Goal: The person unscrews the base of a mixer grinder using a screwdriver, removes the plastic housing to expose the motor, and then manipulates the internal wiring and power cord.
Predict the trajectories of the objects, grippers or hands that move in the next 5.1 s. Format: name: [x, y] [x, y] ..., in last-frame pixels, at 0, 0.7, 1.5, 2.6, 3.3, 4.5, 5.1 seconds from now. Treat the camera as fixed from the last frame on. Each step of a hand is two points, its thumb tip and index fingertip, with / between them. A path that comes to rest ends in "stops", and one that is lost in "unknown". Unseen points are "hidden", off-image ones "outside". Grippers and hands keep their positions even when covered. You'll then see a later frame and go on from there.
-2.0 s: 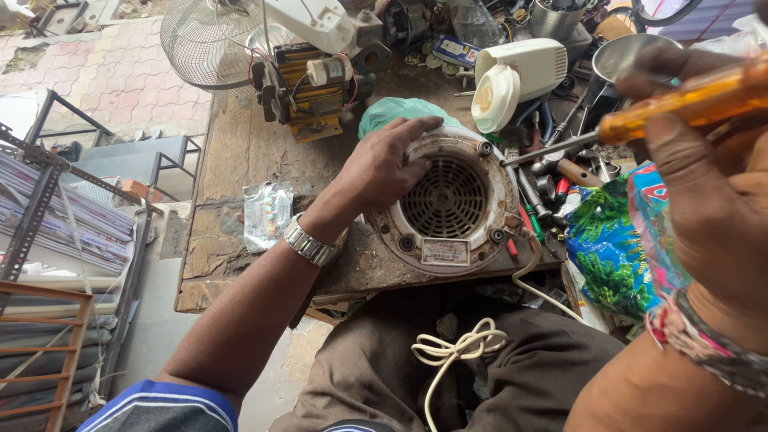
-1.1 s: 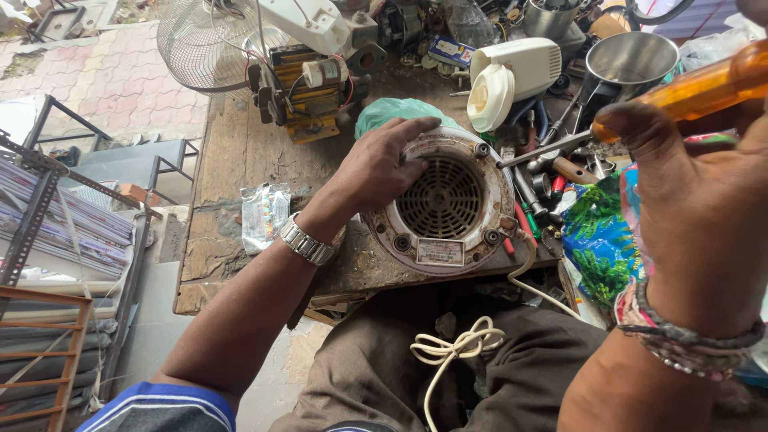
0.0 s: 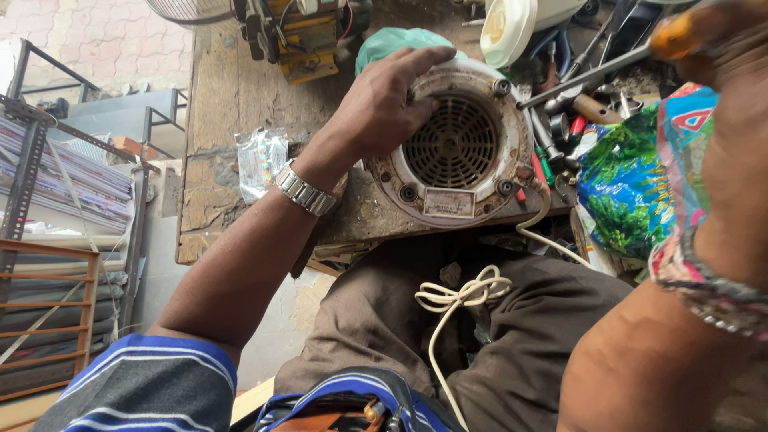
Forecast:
white mixer grinder base: [450, 145] [451, 146] [429, 131] [455, 103] [440, 85] [465, 76] [463, 70]
orange-handled screwdriver: [660, 43] [656, 43] outside [732, 15] [479, 206] outside outside
left hand: [437, 104]/[451, 48] [437, 105]/[451, 48] [398, 96]/[397, 37] [444, 56]/[435, 19] [413, 45]/[405, 17] [453, 38]/outside [451, 32]/outside
right hand: [703, 78]/[690, 60] [695, 50]/[686, 25] [633, 14]/outside outside [428, 192]/[416, 168] outside outside

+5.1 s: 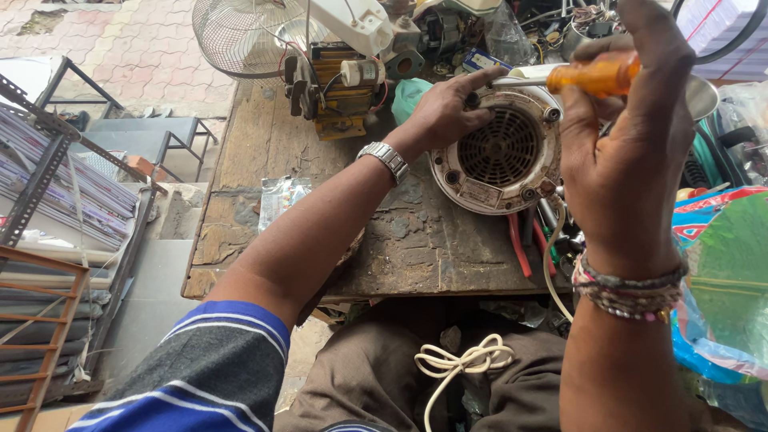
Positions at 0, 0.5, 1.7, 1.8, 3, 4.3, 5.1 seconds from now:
orange-handled screwdriver: [570, 78] [586, 50] [570, 53] [571, 54] [569, 55] [571, 53] [563, 58]
right hand: [568, 95]/[620, 31] [571, 66]/outside [538, 58]/outside [538, 62]/outside [533, 59]/outside [562, 62]/outside [547, 67]/[595, 7]

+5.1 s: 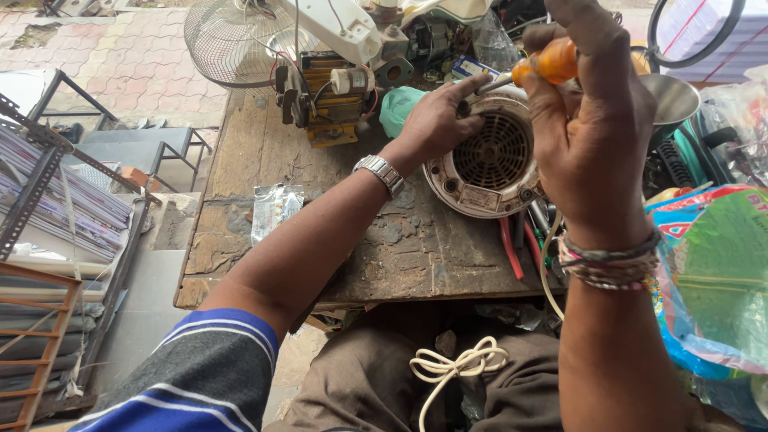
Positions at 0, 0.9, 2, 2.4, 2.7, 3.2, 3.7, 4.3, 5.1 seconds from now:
orange-handled screwdriver: [538, 68] [564, 66] [550, 69] [549, 72] [565, 70] [549, 141] [537, 142] [510, 153] [516, 175]
right hand: [524, 77]/[564, 20] [547, 66]/[603, 17] [548, 73]/[583, 27] [540, 74]/[568, 18] [540, 86]/[609, 22] [550, 144]/[594, 89] [522, 147]/[555, 93] [483, 157]/[512, 90] [492, 179]/[527, 124]

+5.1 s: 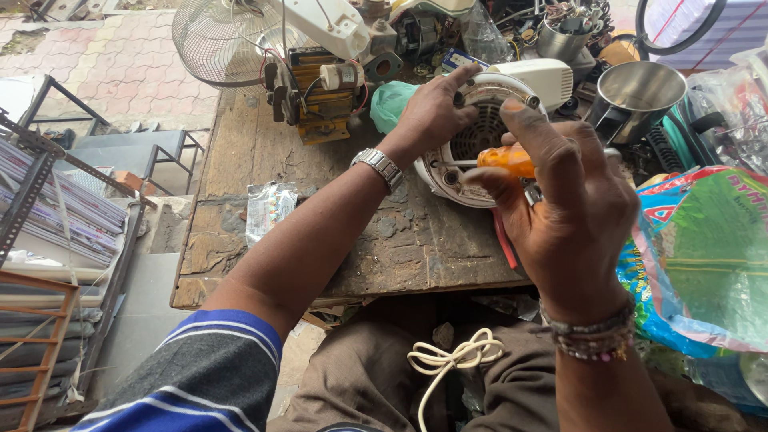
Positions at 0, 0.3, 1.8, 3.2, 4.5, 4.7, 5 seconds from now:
right hand: [478, 166]/[510, 110] [477, 169]/[502, 117] [472, 171]/[492, 112] [473, 162]/[478, 116] [492, 179]/[490, 144] [481, 145]/[509, 107] [489, 170]/[508, 125]

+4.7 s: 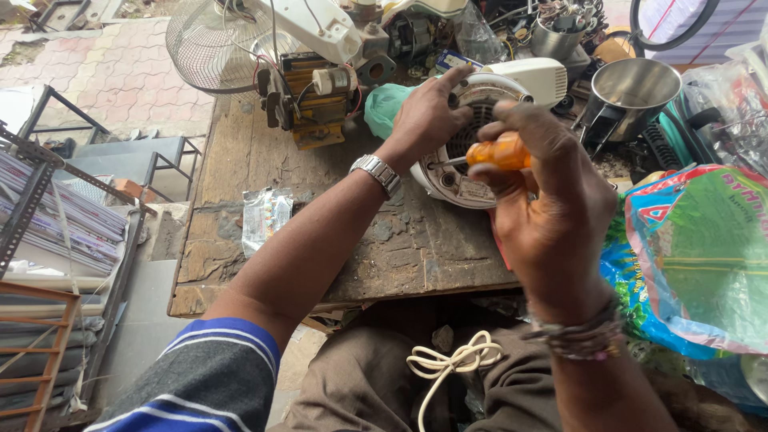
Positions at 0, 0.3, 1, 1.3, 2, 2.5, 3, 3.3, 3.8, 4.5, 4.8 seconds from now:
orange-handled screwdriver: [490, 155] [490, 162] [490, 164] [483, 171] [490, 159] [492, 158] [494, 157] [499, 162] [479, 166] [495, 165] [539, 154]
right hand: [473, 150]/[498, 113] [480, 175]/[497, 131] [472, 160]/[491, 121] [471, 183]/[479, 148] [472, 157]/[493, 113] [483, 153]/[489, 112] [485, 143]/[491, 103] [496, 180]/[503, 140] [469, 176]/[478, 139] [471, 169]/[519, 114] [516, 159]/[588, 106]

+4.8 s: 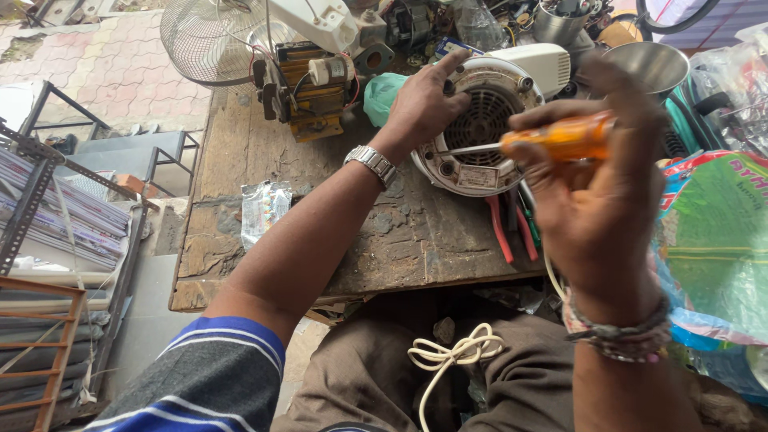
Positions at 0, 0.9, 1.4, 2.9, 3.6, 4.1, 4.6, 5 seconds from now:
orange-handled screwdriver: [538, 142] [615, 110] [575, 113] [559, 116] [561, 118] [579, 132] [644, 107] [682, 111]
right hand: [515, 147]/[589, 90] [620, 88]/[682, 65] [575, 101]/[628, 82] [561, 108]/[612, 95] [571, 109]/[620, 99] [588, 107]/[638, 89] [659, 103]/[693, 80] [695, 123]/[734, 83]

